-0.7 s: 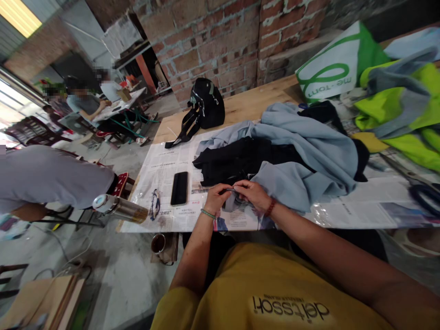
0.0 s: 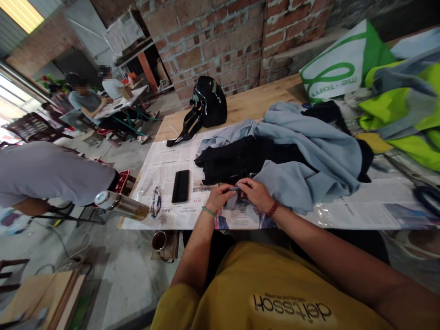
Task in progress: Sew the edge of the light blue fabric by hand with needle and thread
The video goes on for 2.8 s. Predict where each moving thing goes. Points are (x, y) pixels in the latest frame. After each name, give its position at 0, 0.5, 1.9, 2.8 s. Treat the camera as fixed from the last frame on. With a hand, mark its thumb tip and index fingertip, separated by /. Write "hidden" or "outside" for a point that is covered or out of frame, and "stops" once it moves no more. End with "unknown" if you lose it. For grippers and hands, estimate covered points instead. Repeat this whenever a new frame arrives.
light blue fabric: (293, 178) (291, 176) (279, 182) (289, 182)
sewing needle with thread: (236, 186) (237, 178) (264, 153) (287, 157)
right hand: (238, 184)/(236, 185) (236, 175)/(237, 178) (272, 136)/(275, 139) (293, 146)/(293, 149)

